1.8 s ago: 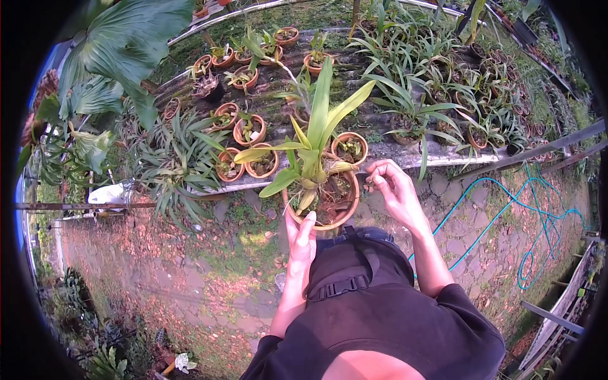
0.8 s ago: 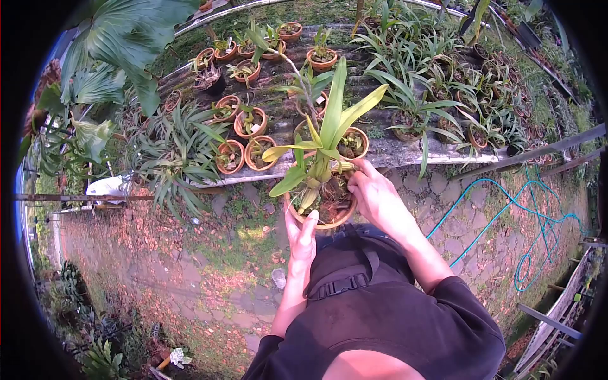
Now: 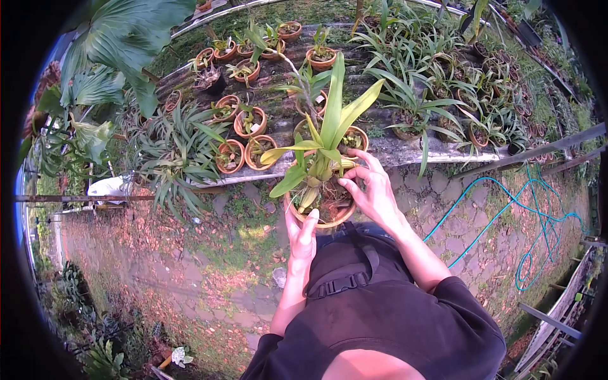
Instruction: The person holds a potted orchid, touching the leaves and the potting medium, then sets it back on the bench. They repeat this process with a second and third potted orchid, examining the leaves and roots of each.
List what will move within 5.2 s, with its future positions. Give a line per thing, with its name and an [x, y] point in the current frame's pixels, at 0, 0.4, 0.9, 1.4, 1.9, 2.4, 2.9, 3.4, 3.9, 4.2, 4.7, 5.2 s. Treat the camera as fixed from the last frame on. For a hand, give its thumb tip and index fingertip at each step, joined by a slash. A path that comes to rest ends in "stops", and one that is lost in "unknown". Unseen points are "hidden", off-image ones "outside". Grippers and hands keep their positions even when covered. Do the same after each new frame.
left hand: [316, 213]/[291, 187] [314, 212]/[290, 187] [309, 208]/[289, 187] [304, 205]/[287, 186] [304, 202]/[289, 181] [304, 204]/[285, 183] [300, 205]/[288, 185] [308, 206]/[291, 184] [305, 207]/[285, 185] [303, 209]/[285, 189] [305, 214]/[287, 192] [268, 197]/[292, 180]
right hand: [344, 183]/[347, 176] [363, 183]/[371, 180] [332, 217]/[332, 196] [340, 199]/[339, 186] [324, 201]/[321, 188] [319, 200]/[319, 193] [364, 194]/[368, 190] [324, 195]/[325, 185] [324, 201]/[326, 196] [362, 210]/[362, 204] [344, 177]/[343, 156] [346, 169]/[339, 158]

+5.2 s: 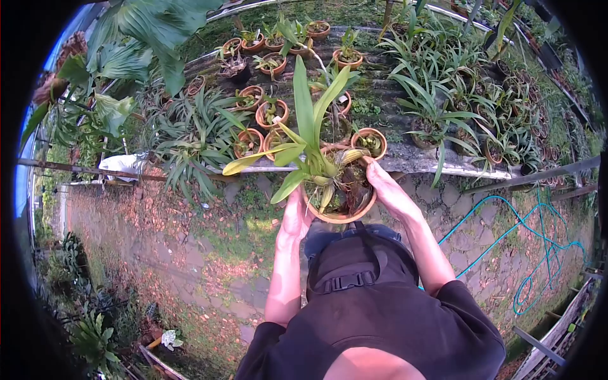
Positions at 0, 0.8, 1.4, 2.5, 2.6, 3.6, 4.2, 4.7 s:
left hand: [287, 184]/[311, 171] [295, 198]/[302, 180] [289, 190]/[293, 177] [295, 189]/[297, 174] [297, 186]/[300, 171] [309, 186]/[310, 173] [298, 182]/[300, 168] [310, 183]/[313, 169]
right hand: [366, 165]/[359, 155] [350, 211]/[345, 200] [357, 207]/[359, 198] [383, 184]/[389, 176] [370, 191]/[373, 179] [343, 207]/[345, 199] [382, 195]/[383, 186] [344, 205]/[345, 203]

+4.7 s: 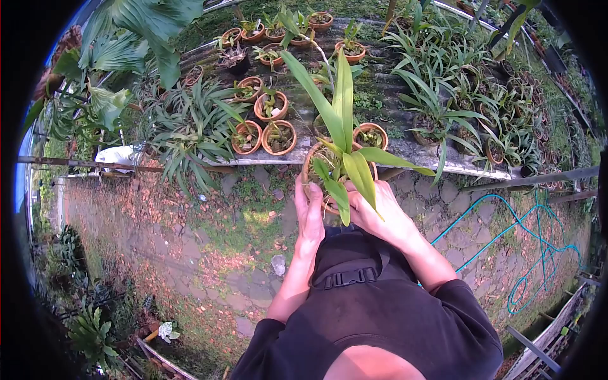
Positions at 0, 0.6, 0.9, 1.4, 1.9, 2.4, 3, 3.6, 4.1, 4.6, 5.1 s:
orchid with long leaves in terracotta pot: [339, 174] [339, 174] [342, 173] [334, 172] [343, 174] [344, 175] [337, 174] [342, 174] [338, 185] [341, 190] [341, 189]
left hand: [310, 182]/[312, 167] [308, 183]/[310, 163] [311, 182]/[312, 163] [297, 184]/[301, 164] [312, 182]/[313, 163] [311, 182]/[316, 167] [300, 194]/[301, 170] [323, 183]/[313, 165] [293, 188]/[310, 176] [297, 190]/[310, 179] [294, 193]/[304, 180]
right hand: [345, 206]/[345, 204] [341, 209]/[343, 206] [349, 211]/[346, 204] [398, 201]/[400, 192] [350, 207]/[351, 205] [345, 210]/[346, 205] [388, 204]/[391, 193] [352, 207]/[351, 200] [387, 170]/[391, 159] [372, 183]/[373, 172] [381, 175]/[384, 170]

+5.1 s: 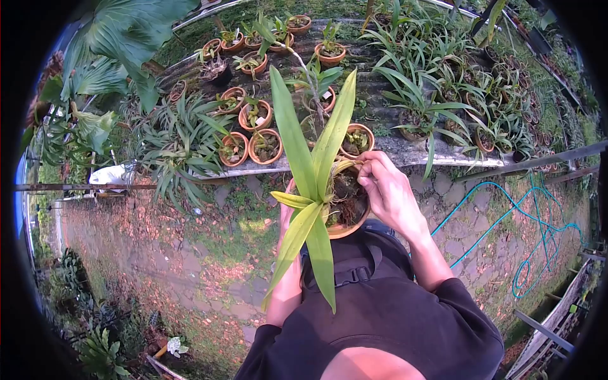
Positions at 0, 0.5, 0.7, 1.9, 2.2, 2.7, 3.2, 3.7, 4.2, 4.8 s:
orchid with long leaves in terracotta pot: [329, 195] [327, 194] [329, 197] [303, 188] [308, 194] [311, 196] [313, 197] [304, 202] [305, 199] [304, 206]
left hand: [283, 202]/[292, 189] [280, 201]/[288, 187] [274, 203]/[291, 194] [270, 209]/[282, 183] [274, 214]/[279, 183] [271, 206]/[276, 180] [272, 207]/[280, 182] [263, 199]/[273, 181] [260, 194]/[273, 174] [263, 200]/[273, 182]
right hand: [364, 180]/[367, 174] [373, 185]/[375, 169] [352, 185]/[350, 161] [347, 172]/[347, 152] [348, 170]/[346, 162] [357, 163]/[354, 167] [357, 172]/[356, 174] [363, 184]/[379, 148] [366, 182]/[365, 169] [340, 206]/[342, 196]

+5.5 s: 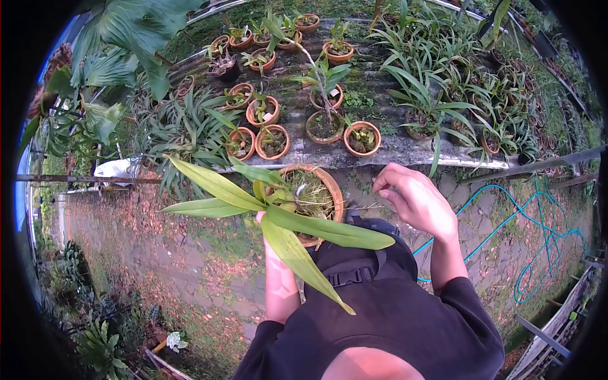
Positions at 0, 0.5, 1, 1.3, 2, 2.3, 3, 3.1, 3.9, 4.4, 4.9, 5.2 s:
orchid with long leaves in terracotta pot: [303, 204] [308, 207] [308, 209] [306, 209] [310, 210] [309, 214] [312, 217] [311, 217] [316, 222] [307, 223] [310, 196] [322, 175]
left hand: [261, 193]/[280, 174] [266, 197]/[286, 176] [266, 208]/[285, 185] [266, 205]/[286, 182] [270, 205]/[292, 181] [268, 208]/[292, 183] [266, 214]/[294, 185] [267, 215]/[296, 183] [283, 206]/[308, 181] [270, 207]/[292, 182] [273, 198]/[282, 176] [295, 188]/[289, 163]
right hand: [384, 195]/[384, 187] [338, 208]/[338, 195] [326, 205]/[330, 196] [337, 202]/[342, 194] [338, 211]/[332, 202] [342, 205]/[346, 198] [346, 204]/[340, 193] [345, 204]/[335, 194] [353, 208]/[347, 201] [338, 188]/[339, 184] [382, 182]/[385, 170] [361, 209]/[353, 168]

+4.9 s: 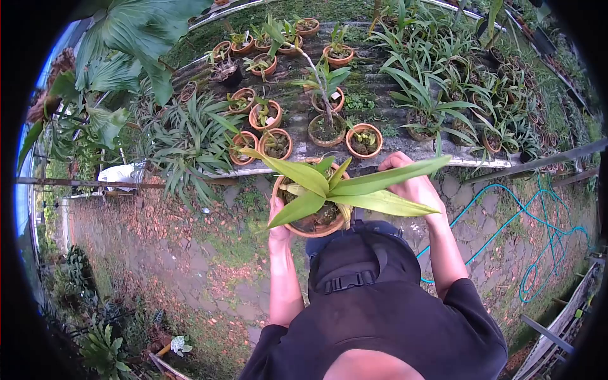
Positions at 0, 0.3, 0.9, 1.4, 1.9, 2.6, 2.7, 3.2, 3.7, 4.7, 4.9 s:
orchid with long leaves in terracotta pot: [313, 197] [324, 176] [353, 181] [345, 178] [324, 162] [323, 164] [324, 164] [319, 164] [319, 169] [312, 166] [313, 166]
left hand: [276, 199]/[285, 178] [297, 189]/[291, 165] [287, 164]/[316, 158] [304, 172]/[314, 165] [297, 171]/[295, 155] [298, 176]/[292, 159] [296, 177]/[291, 160] [289, 181]/[283, 166] [306, 187]/[283, 176] [293, 184]/[276, 173] [292, 183]/[278, 170]
right hand: [383, 181]/[386, 170] [363, 209]/[354, 168] [372, 147]/[358, 148] [367, 133]/[354, 140] [351, 190]/[350, 181] [349, 189]/[350, 182] [350, 185]/[352, 180] [363, 194]/[364, 185] [347, 184]/[346, 160] [347, 182]/[347, 183] [357, 180]/[354, 180]

